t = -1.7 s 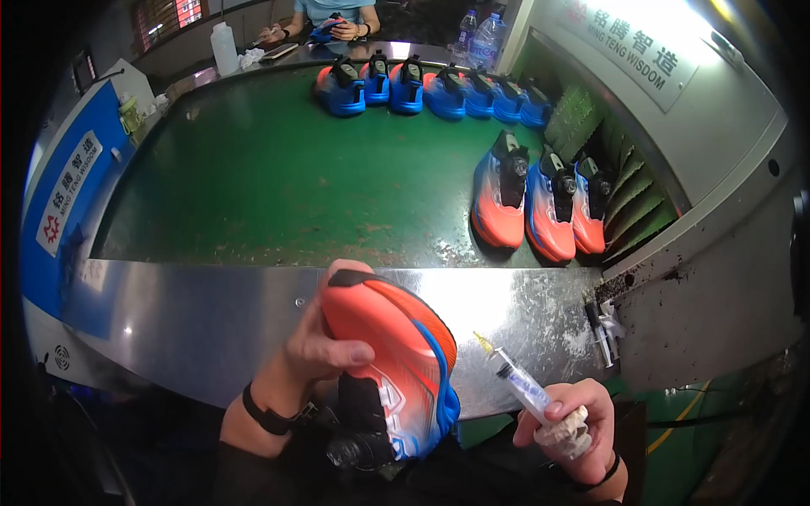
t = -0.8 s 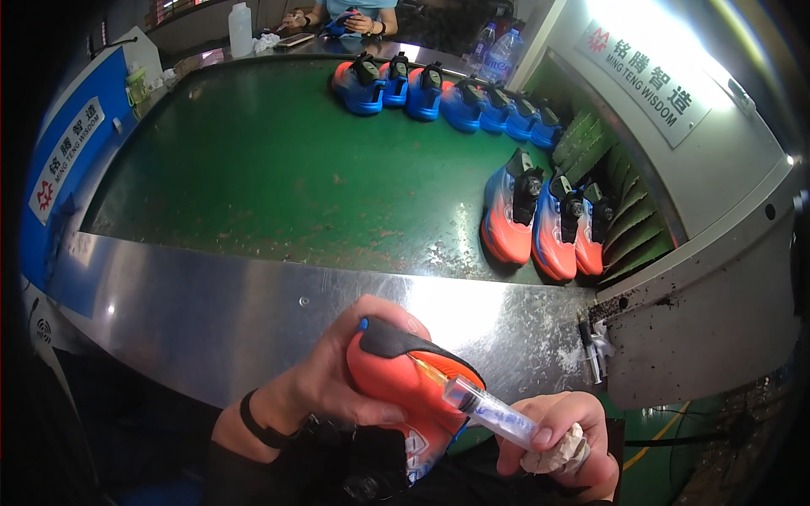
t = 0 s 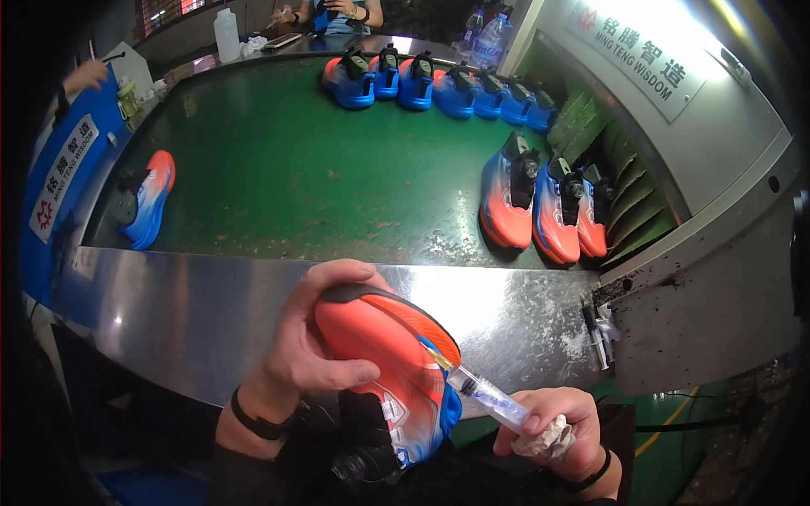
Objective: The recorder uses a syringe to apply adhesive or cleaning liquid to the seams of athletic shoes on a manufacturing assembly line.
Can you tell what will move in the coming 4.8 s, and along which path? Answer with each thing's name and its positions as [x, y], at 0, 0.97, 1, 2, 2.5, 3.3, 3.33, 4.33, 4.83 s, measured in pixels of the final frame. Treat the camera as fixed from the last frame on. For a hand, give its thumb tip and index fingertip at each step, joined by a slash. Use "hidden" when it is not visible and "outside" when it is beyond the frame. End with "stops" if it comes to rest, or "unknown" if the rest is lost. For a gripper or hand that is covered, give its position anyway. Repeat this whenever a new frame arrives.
syringe with yellow tip and cloth wad: [489, 397] [478, 395] [476, 397] [474, 434] [452, 409] [449, 428] [451, 431] [536, 463] [517, 454]
orange and blue athletic shoe: [390, 373] [371, 358] [368, 357] [317, 364] [314, 368] [384, 375] [384, 373] [394, 364] [400, 350]
left hand: [376, 382]/[363, 270] [359, 331]/[334, 232] [359, 327]/[335, 229] [285, 285]/[296, 261] [243, 365]/[245, 349] [354, 467]/[367, 419] [357, 466]/[371, 419] [467, 421]/[488, 412] [482, 400]/[498, 386]
right hand: [596, 456]/[523, 427] [555, 457]/[497, 421] [552, 457]/[495, 423] [507, 489]/[486, 458] [463, 475]/[454, 437] [480, 489]/[458, 452] [484, 491]/[461, 455] outside/[535, 496] [497, 503]/[512, 481]

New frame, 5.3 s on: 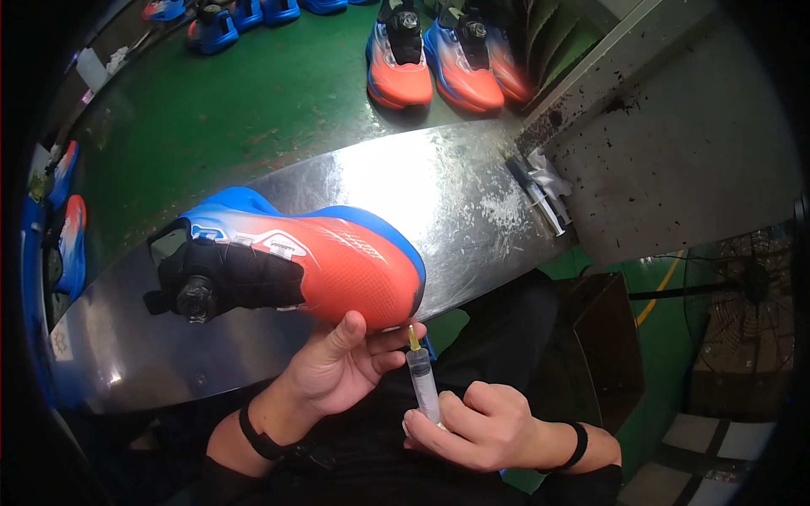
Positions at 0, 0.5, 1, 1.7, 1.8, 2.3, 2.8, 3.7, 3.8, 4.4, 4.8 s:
syringe with yellow tip and cloth wad: [424, 385] [477, 305] [466, 206] [475, 208] [477, 206] [473, 208] [472, 209] [506, 245] [503, 246] [493, 270] [400, 307]
orange and blue athletic shoe: [289, 262] [259, 302] [304, 111] [375, 70] stops
orange and blue athletic shoe: [68, 248] [68, 248] [68, 248] [68, 248] [68, 248] [68, 248] [106, 248] [266, 242] [264, 242] [256, 263] [265, 289]
left hand: [337, 307]/[397, 303] [290, 405]/[328, 356] [282, 178]/[308, 172] [70, 305]/[83, 303] [62, 310]/[75, 311] [58, 294]/[65, 297] [68, 270]/[77, 286] [179, 202]/[184, 197] [195, 187]/[207, 189] [176, 208]/[207, 151] [187, 277]/[214, 193]
right hand: [426, 429]/[420, 414] [458, 372]/[463, 337] [445, 274]/[456, 225] [445, 282]/[461, 227] [445, 283]/[463, 226] [441, 276]/[461, 220] [447, 272]/[462, 220] [493, 285]/[503, 241] [495, 287]/[506, 240] [488, 332]/[492, 284] [518, 477]/[450, 339]

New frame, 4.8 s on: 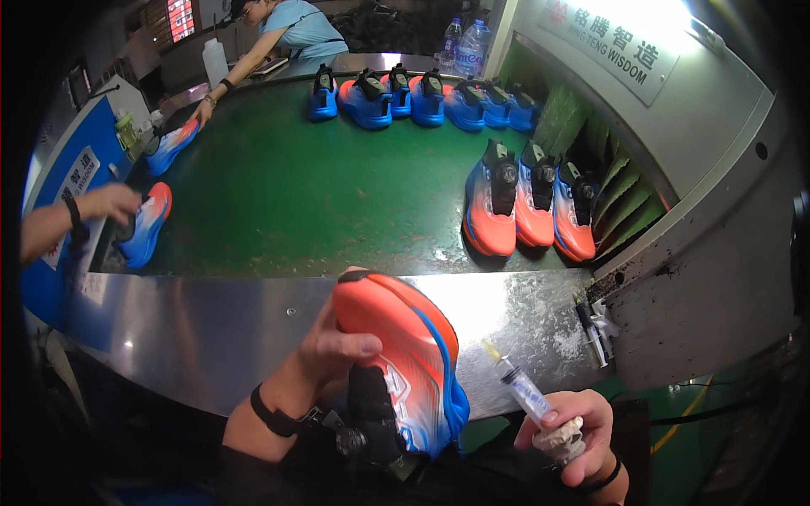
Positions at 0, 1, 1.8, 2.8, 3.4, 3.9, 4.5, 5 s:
syringe with yellow tip and cloth wad: [529, 396] [456, 401] [482, 394] [479, 444] [472, 435] [451, 417] [447, 438] [497, 473]
orange and blue athletic shoe: [402, 367] [406, 386] [391, 365] [390, 359] [356, 373] [346, 381] [386, 394] [399, 385]
left hand: [375, 348]/[394, 290] [392, 415]/[387, 323] [370, 364]/[374, 284] [337, 304]/[356, 282] [292, 325]/[296, 304] [265, 393]/[267, 372] [344, 468]/[357, 428] [408, 471]/[436, 437]
right hand: [573, 487]/[549, 415] [564, 484]/[501, 435] [554, 462]/[502, 418] [518, 496]/[495, 467] [490, 494]/[480, 461] [453, 476]/[454, 445] [466, 491]/[456, 457] outside/[502, 504]

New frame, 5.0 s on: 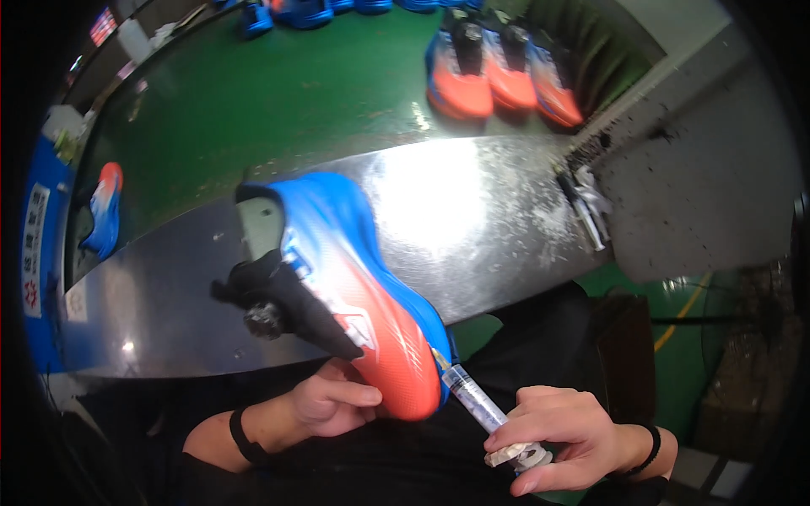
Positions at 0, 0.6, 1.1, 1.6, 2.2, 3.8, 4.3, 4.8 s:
syringe with yellow tip and cloth wad: [477, 401] [530, 402] [517, 395] [495, 391] [512, 393] [461, 237] [447, 217] [449, 214]
orange and blue athletic shoe: [344, 291] [359, 282] [364, 276] [370, 256] [369, 254] [430, 71] stops
orange and blue athletic shoe: [103, 211] [103, 211] [103, 211] [103, 211] [103, 211] [103, 211] [103, 211] [149, 201]
left hand: [373, 401]/[404, 351] [432, 353]/[457, 333] [447, 333]/[466, 312] [442, 318]/[466, 302] [433, 331]/[459, 310] [83, 254]/[98, 256] unknown
right hand: [505, 496]/[488, 447] [529, 496]/[530, 446] [495, 480]/[508, 439] [476, 441]/[485, 424] [489, 434]/[495, 422] [448, 307]/[450, 254] [443, 303]/[448, 249] [444, 297]/[451, 257]

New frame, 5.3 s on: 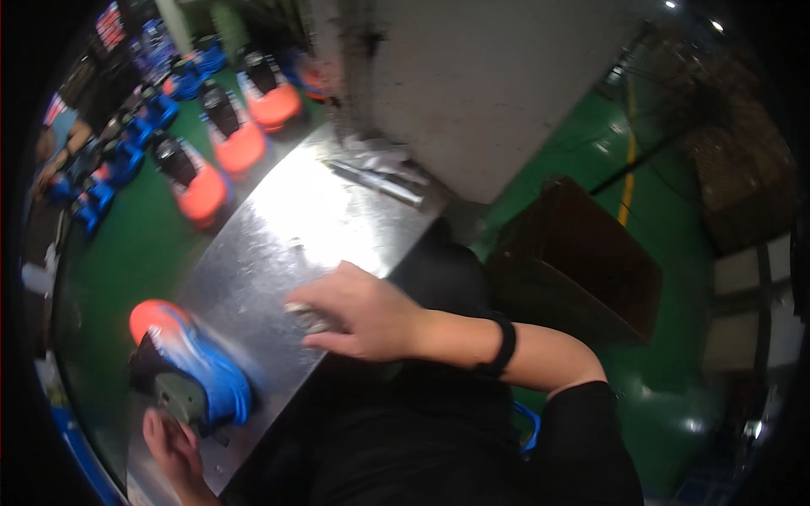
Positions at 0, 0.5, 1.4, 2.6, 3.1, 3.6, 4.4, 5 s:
syringe with yellow tip and cloth wad: [305, 301] [347, 288] [183, 385] [126, 439] [127, 437] [139, 418] [141, 416] [133, 422]
orange and blue athletic shoe: [187, 367] [226, 351] [264, 358] [273, 367] stops
left hand: [153, 420]/[156, 405] [140, 323]/[154, 318] [143, 406]/[133, 352] [179, 448]/[131, 385] [178, 444]/[131, 384] [156, 431]/[129, 369] [141, 422]/[126, 361] [159, 434]/[128, 375]
right hand: [317, 345]/[298, 301] [360, 336]/[343, 282] [244, 494]/[198, 396] unknown

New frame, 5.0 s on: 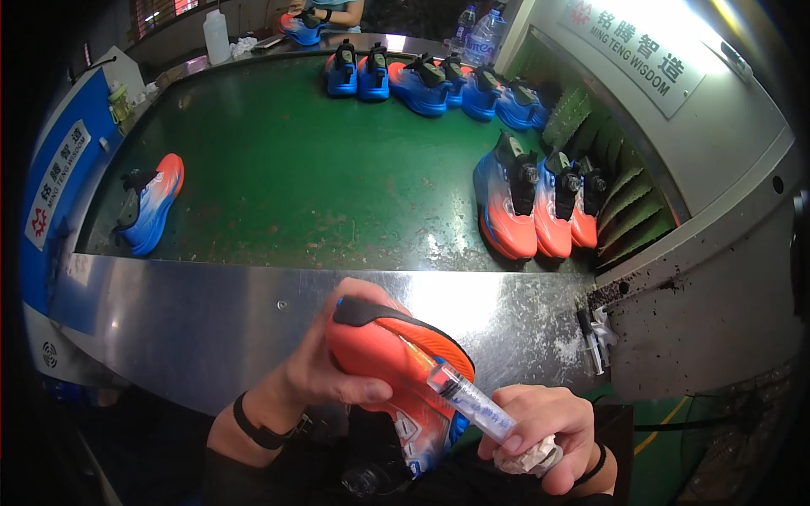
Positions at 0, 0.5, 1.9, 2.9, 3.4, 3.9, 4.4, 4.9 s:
syringe with yellow tip and cloth wad: [472, 401] [485, 403] [480, 443] [446, 422] [455, 452] [511, 485] [535, 475] [521, 474]
orange and blue athletic shoe: [402, 379] [400, 376] [358, 363] [354, 382] [395, 382] [411, 378] [436, 377] [443, 371]
left hand: [389, 397]/[384, 303] [383, 379]/[379, 287] [298, 260]/[321, 254] [288, 442]/[298, 406] [362, 466]/[381, 423] [419, 458]/[443, 424] [466, 433]/[486, 421] [481, 420]/[499, 403]
right hand: [565, 500]/[503, 452] [559, 497]/[506, 448] [511, 500]/[494, 470] [447, 486]/[447, 453] outside/[464, 478] outside outside outside/[515, 502]

